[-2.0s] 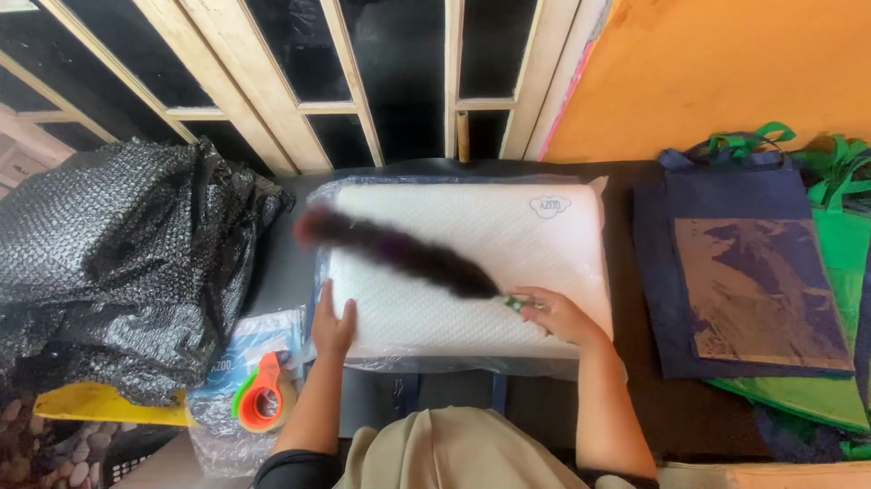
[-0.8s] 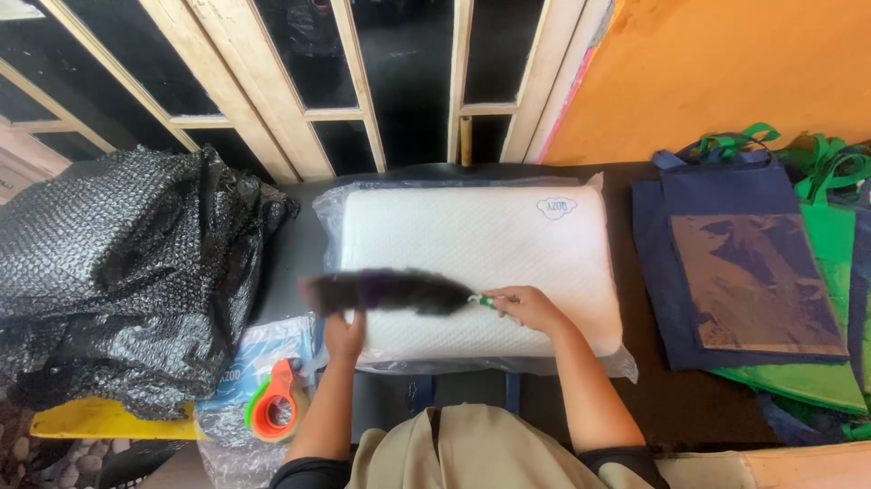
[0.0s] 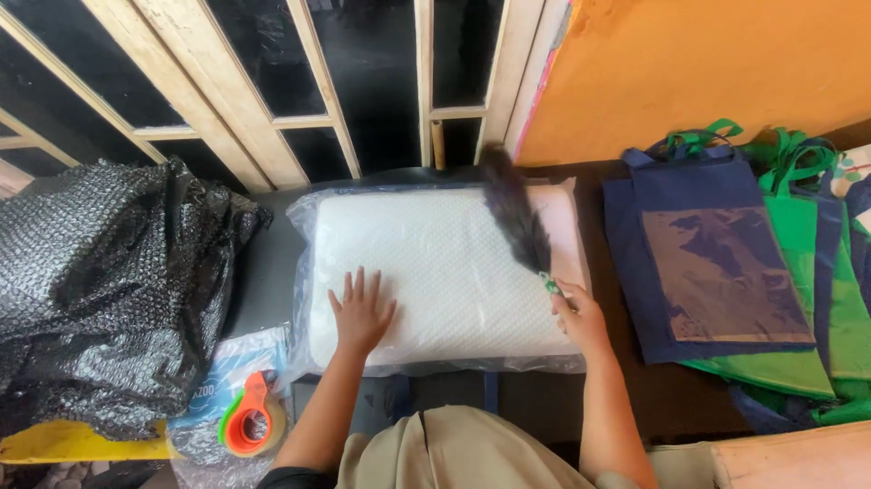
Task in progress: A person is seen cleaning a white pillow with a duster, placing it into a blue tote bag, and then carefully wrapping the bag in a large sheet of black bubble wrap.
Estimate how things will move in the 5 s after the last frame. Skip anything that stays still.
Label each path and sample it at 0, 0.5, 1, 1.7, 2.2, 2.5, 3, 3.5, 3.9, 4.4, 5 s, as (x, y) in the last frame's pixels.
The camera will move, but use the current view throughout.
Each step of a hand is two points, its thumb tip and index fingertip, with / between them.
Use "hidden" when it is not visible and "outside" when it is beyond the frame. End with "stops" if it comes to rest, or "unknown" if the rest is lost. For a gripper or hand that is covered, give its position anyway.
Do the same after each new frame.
dark feather duster with green handle: (525, 231) (572, 232) (577, 241) (557, 284) (592, 276) (650, 275) (710, 290) (710, 290) (710, 290) (710, 290) (686, 267)
white pillow in clear plastic: (446, 277) (446, 277) (446, 277) (446, 277) (446, 277) (446, 277) (454, 280) (479, 319) (449, 258) (452, 271) (451, 279)
left hand: (394, 300)/(381, 272) (394, 311)/(382, 286) (393, 313)/(381, 287) (392, 314)/(379, 285) (391, 313)/(378, 288) (386, 309)/(372, 286) (324, 340)/(311, 341) (227, 359)/(253, 324) (317, 294)/(282, 293) (329, 328)/(311, 338) (373, 330)/(355, 300)
right hand: (554, 296)/(556, 280) (583, 306)/(586, 294) (584, 309)/(586, 295) (610, 375)/(605, 355) (620, 359)/(620, 344) (650, 348)/(659, 341) (577, 332)/(581, 326) (703, 337)/(689, 302) (571, 286)/(593, 276) (578, 310)/(583, 310) (648, 328)/(652, 334)

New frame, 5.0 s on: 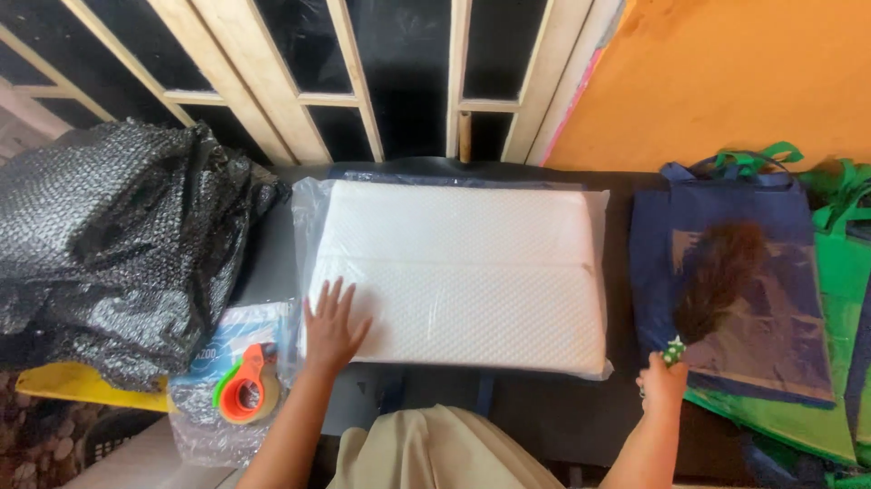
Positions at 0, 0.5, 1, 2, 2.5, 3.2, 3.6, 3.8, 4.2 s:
dark feather duster with green handle: (705, 302) (407, 285) (371, 285) (449, 284) (441, 300) (551, 245) (545, 284) (585, 254) (604, 259)
right hand: (655, 356)/(659, 363) (505, 316)/(502, 303) (480, 303)/(477, 292) (549, 327)/(546, 319) (538, 348)/(534, 333) (564, 318)/(569, 304) (608, 358)/(607, 344) (612, 355)/(615, 337) (625, 343)/(629, 326)

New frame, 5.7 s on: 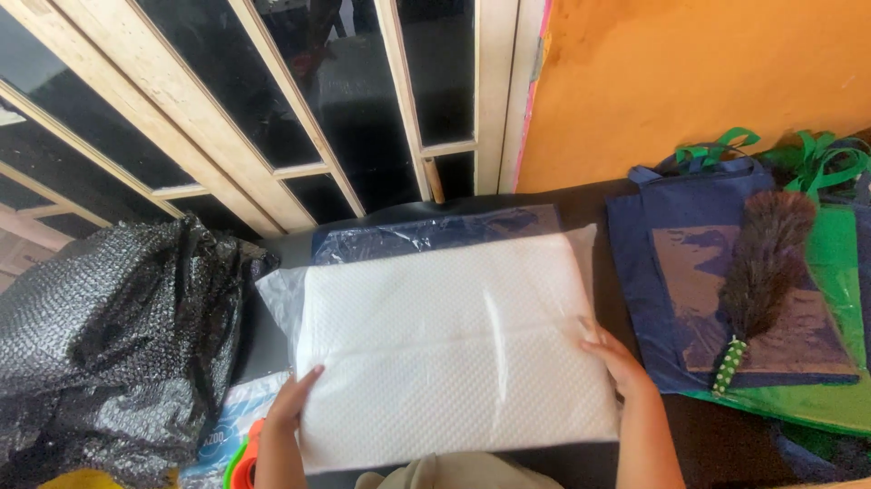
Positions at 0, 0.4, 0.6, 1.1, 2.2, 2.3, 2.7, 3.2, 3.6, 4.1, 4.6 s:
white pillow in clear plastic: (452, 353) (458, 277) (504, 313) (505, 330) outside outside (600, 485) (607, 475) (609, 471) (585, 471) (515, 435)
blue tote bag with clear window: (438, 244) (438, 244) (438, 244) (438, 244) (419, 313) (418, 304) (411, 300) (422, 259) (430, 279) (441, 264) (418, 256)
left hand: (322, 366)/(315, 371) (305, 366)/(291, 335) (317, 369)/(322, 337) (391, 410)/(376, 385) (433, 424)/(460, 411) (432, 428)/(460, 407) (448, 413)/(472, 398) (510, 336)/(517, 314) (460, 387)/(470, 373) (435, 261)/(444, 283) (440, 252)/(448, 273)
right hand: (581, 344)/(581, 317) (630, 311)/(654, 279) (704, 326)/(706, 302) (491, 372)/(507, 342) outside (558, 464)/(588, 473) (548, 405)/(547, 419) (555, 450)/(551, 476) (547, 401)/(545, 417) (516, 407)/(516, 427) (464, 380)/(463, 394)

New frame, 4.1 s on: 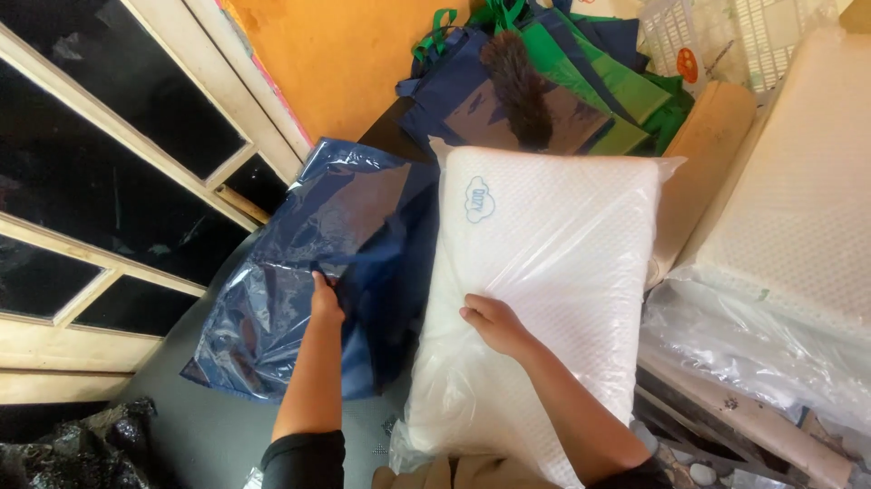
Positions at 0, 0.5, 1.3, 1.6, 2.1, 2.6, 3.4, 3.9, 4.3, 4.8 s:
white pillow in clear plastic: (536, 306) (479, 331) (472, 295) (471, 282) (469, 272) (457, 263) (453, 248) (441, 260) (443, 267) (412, 260)
blue tote bag with clear window: (324, 272) (272, 302) (291, 336) (299, 334) (304, 327) (321, 295) (342, 212) (331, 226) (332, 211) (284, 220)
left hand: (315, 270)/(338, 281) (309, 254)/(330, 265) (375, 422)/(359, 399) (383, 415)/(376, 418) (363, 401)/(365, 400) (360, 393)/(346, 377) (362, 382)/(364, 364) (347, 382)/(335, 379) (353, 362)/(332, 367) (345, 390)/(330, 381)
right hand: (463, 310)/(475, 324) (413, 331)/(422, 341) (419, 443)/(399, 421) (429, 425)/(408, 413) (390, 361)/(388, 366) (356, 353)/(355, 356) (384, 368)/(356, 355) (467, 321)/(466, 293) (470, 357)/(468, 356) (412, 351)/(399, 351)

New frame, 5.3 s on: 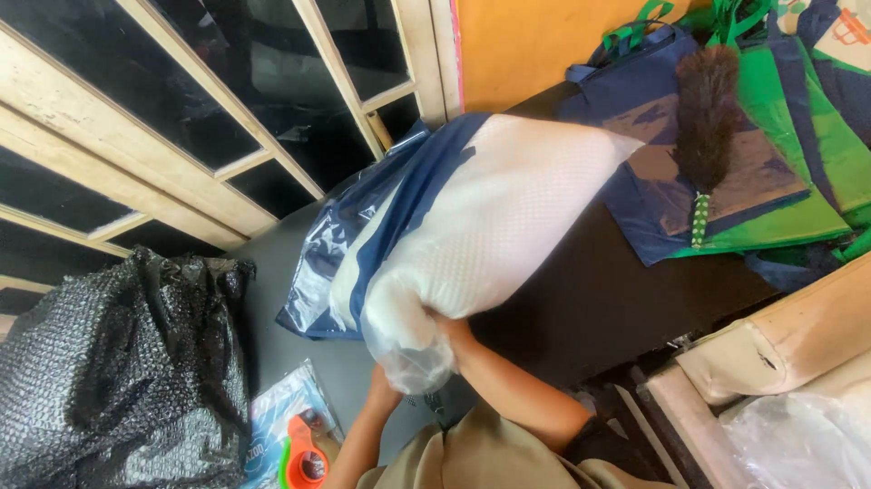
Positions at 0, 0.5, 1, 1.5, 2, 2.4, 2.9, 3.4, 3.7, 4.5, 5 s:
white pillow in clear plastic: (470, 234) (422, 236) (405, 267) (405, 283) (408, 297) (406, 295) (412, 288) (378, 272) (407, 265) (425, 259) (422, 254)
blue tote bag with clear window: (381, 228) (360, 238) (354, 251) (367, 254) (386, 257) (391, 257) (408, 252) (393, 272) (417, 266) (427, 263) (427, 261)
left hand: (400, 374)/(397, 372) (407, 372)/(401, 374) (333, 393)/(327, 387) (339, 393)/(330, 386) (493, 385)/(504, 400) (499, 367)/(526, 386) (503, 350)/(522, 336) (494, 296)/(508, 297) (529, 286)/(534, 282) (348, 391)/(330, 386) (321, 405)/(318, 400)
right hand: (422, 311)/(428, 304) (391, 333)/(384, 330) (433, 358)/(424, 356) (528, 304)/(537, 297) (544, 284)/(549, 266) (537, 262)/(533, 260) (544, 279)/(543, 293) (546, 341)/(551, 344) (583, 277)/(579, 271) (467, 373)/(445, 366) (415, 373)/(427, 386)

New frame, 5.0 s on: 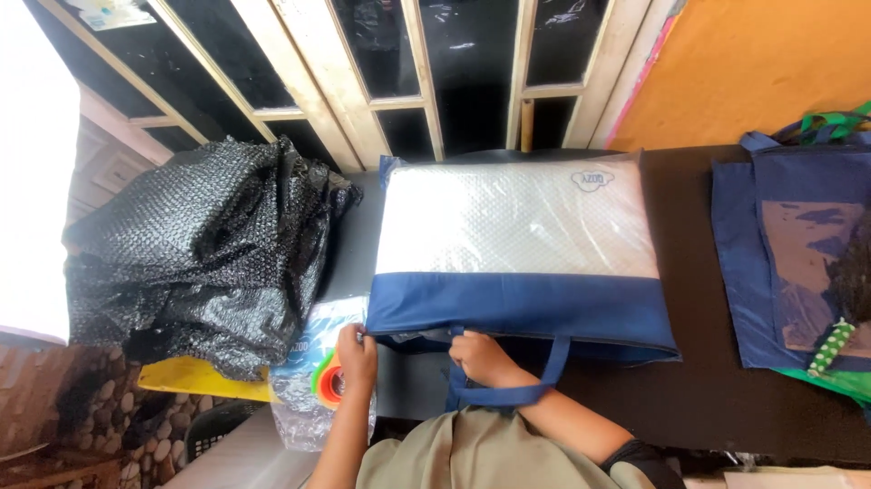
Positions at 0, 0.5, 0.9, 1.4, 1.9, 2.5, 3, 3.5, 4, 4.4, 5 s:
white pillow in clear plastic: (514, 247) (511, 246) (510, 247) (513, 250) (574, 246) (566, 248) stops
blue tote bag with clear window: (517, 255) (512, 251) (512, 252) (516, 255) (579, 254) (565, 258) stops
orange and green tape dispenser: (329, 380) (329, 380) (329, 380) (329, 380) (329, 380) (333, 379) (402, 305) stops
clear plastic bag of blue leaflets: (310, 372) (310, 372) (310, 372) (310, 372) (310, 372) (310, 372) (310, 372) (310, 372) (316, 378) (327, 364) (323, 363)
left hand: (364, 336)/(364, 330) (376, 318)/(377, 316) (380, 312)/(377, 312) (383, 343)/(352, 304) (438, 320)/(421, 284) (364, 391)/(299, 380) (398, 323)/(372, 308) (309, 430)/(318, 429) (290, 424)/(297, 405) (335, 370)/(319, 367) (331, 371)/(325, 369)
right hand: (458, 350)/(464, 367) (449, 333)/(437, 319) (463, 358)/(452, 339) (607, 338)/(631, 320) (668, 336)/(713, 315) (665, 348)/(672, 366) (573, 293)/(580, 280) (561, 285)/(585, 267) stops

